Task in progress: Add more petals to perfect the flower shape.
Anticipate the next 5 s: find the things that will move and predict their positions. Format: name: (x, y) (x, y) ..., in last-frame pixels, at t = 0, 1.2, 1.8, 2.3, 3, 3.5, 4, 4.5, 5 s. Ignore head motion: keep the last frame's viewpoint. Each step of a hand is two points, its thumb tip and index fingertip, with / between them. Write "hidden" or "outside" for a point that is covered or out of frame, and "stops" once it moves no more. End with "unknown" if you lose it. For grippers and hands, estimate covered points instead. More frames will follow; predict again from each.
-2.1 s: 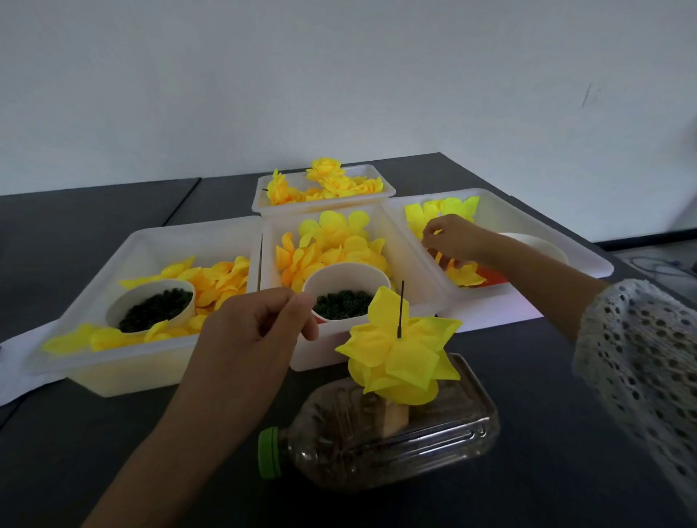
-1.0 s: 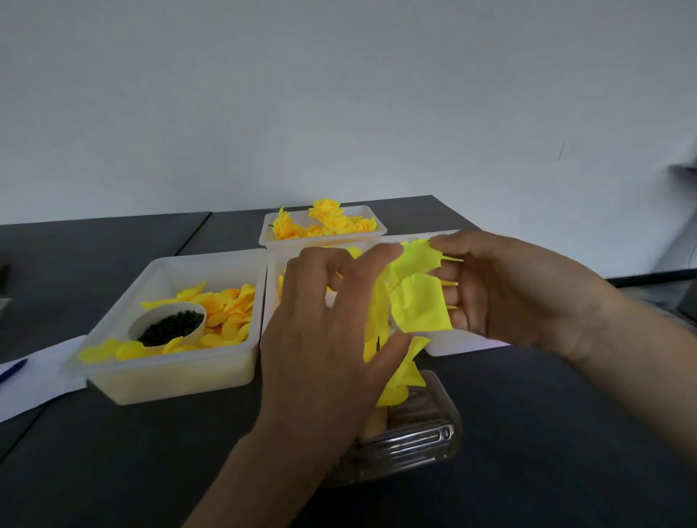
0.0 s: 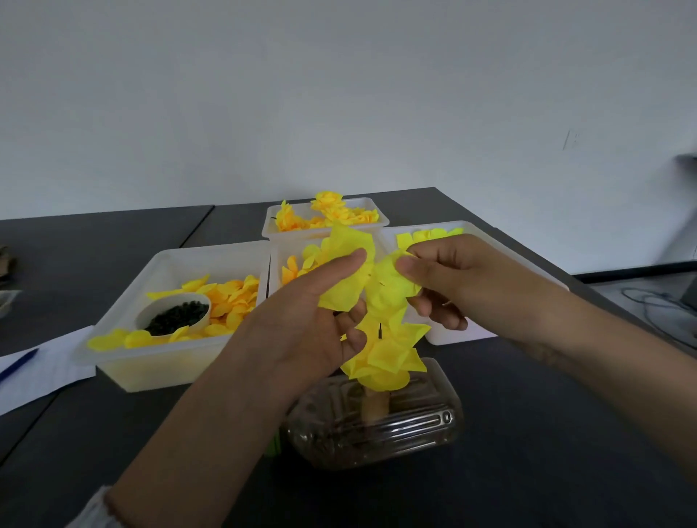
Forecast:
yellow fabric petal layer: (371, 274) (376, 292) (377, 299) (378, 300) (380, 319) (379, 338) (378, 337) (383, 332) hidden
left hand: (377, 262)/(373, 258) (326, 278)/(333, 315) (334, 277)/(340, 313) (341, 276)/(345, 310) (345, 294)/(346, 329) (348, 317)/(340, 351) (349, 316)/(335, 332) (379, 334)/(378, 314) (403, 398)/(401, 354)
right hand: (394, 258)/(411, 298) (409, 266)/(423, 313) (408, 291)/(432, 328) (413, 288)/(436, 329) (414, 308)/(433, 346) (410, 338)/(428, 377) (413, 336)/(431, 379) (451, 314)/(463, 368) (483, 263)/(470, 271)

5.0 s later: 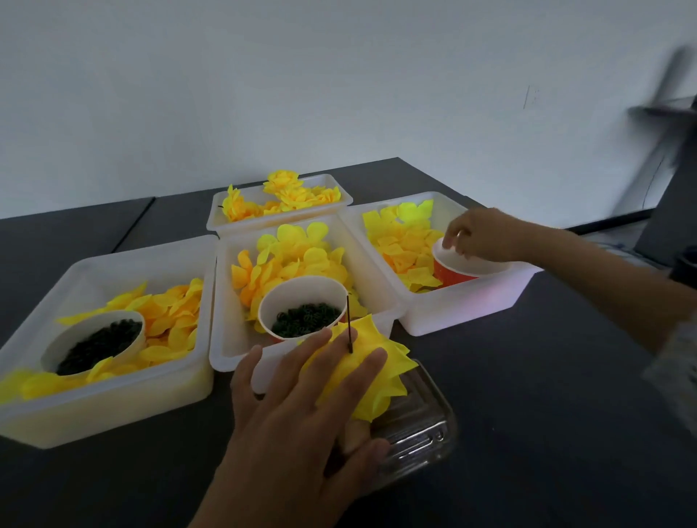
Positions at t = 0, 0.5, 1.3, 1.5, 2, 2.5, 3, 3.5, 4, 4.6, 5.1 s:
green star-shaped sepal: hidden hidden (460, 251) (416, 233) (341, 302) (350, 304) (350, 301) (344, 304) (344, 298) (345, 301) (350, 299)
left hand: (384, 430)/(377, 365) (389, 426)/(376, 361) (389, 443)/(382, 358) (390, 439)/(383, 356) (387, 438)/(381, 357) (386, 434)/(379, 355) (386, 433)/(379, 356) (389, 433)/(381, 358) stops
right hand: (460, 239)/(446, 248) (452, 265)/(443, 274) (460, 238)/(471, 245) (421, 218)/(434, 226) (346, 278)/(366, 288) (361, 292)/(379, 295) (364, 286)/(371, 291) (357, 295)/(364, 295) (358, 282)/(363, 289) (360, 302)/(360, 302) (365, 289)/(364, 298)

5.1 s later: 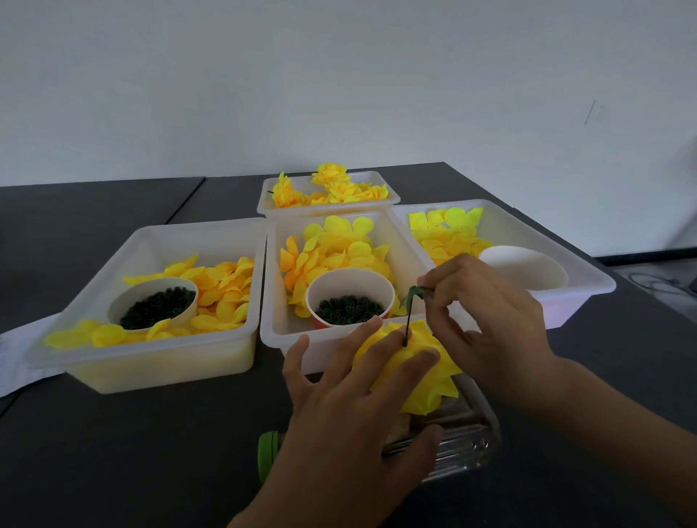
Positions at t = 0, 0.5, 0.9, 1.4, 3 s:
yellow fabric rose: (413, 365) (413, 365) (413, 365) (413, 365) (394, 375)
green star-shaped sepal: (415, 293) (413, 298) (405, 335) (403, 339) hidden
left hand: (441, 427)/(435, 355) (439, 426)/(433, 354) (436, 430)/(431, 356) (434, 434)/(436, 353) (342, 376)/(342, 334)
right hand: (428, 286)/(431, 294) (426, 292)/(430, 297) (459, 308)/(443, 309) (392, 327)/(414, 334) (383, 347)/(403, 354)

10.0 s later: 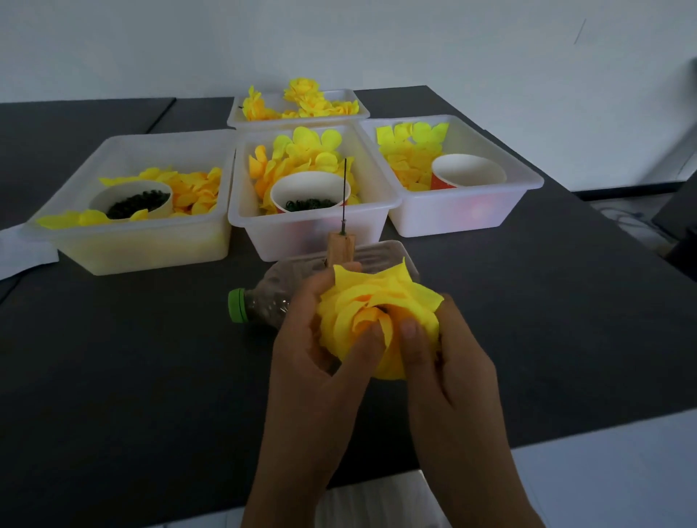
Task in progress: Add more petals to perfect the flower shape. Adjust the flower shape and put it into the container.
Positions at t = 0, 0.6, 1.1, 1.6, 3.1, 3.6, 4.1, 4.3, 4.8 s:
yellow fabric rose: (379, 317) (358, 312) (334, 312) (369, 317) hidden (353, 99) (314, 106) stops
left hand: (394, 315)/(341, 258) (395, 333)/(338, 269) unknown
right hand: (407, 305)/(395, 294) (397, 310)/(403, 283) (358, 341)/(383, 292) (418, 330)/(415, 338) unknown

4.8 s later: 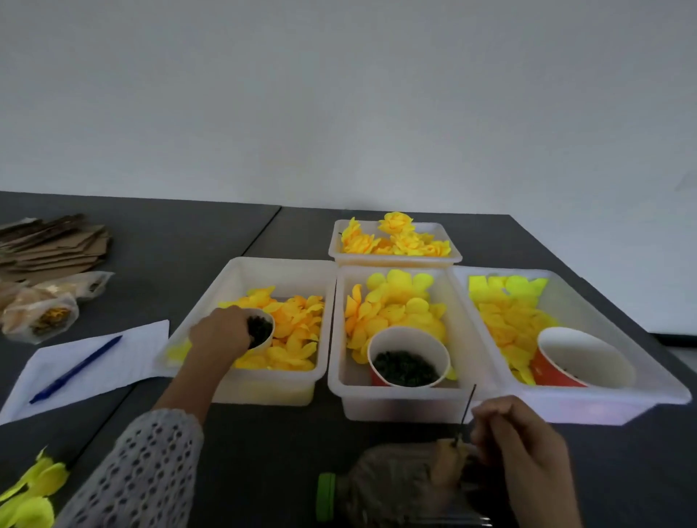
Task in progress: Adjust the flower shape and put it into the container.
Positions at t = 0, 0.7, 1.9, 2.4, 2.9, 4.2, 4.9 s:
small dark green plastic stem piece: hidden (272, 292) hidden (441, 402) (444, 432) hidden hidden
left hand: (250, 330)/(236, 324) (290, 288)/(291, 289) (493, 364)/(484, 374) (480, 410)/(468, 418) unknown
right hand: (492, 413)/(476, 424) (481, 420)/(465, 425) stops

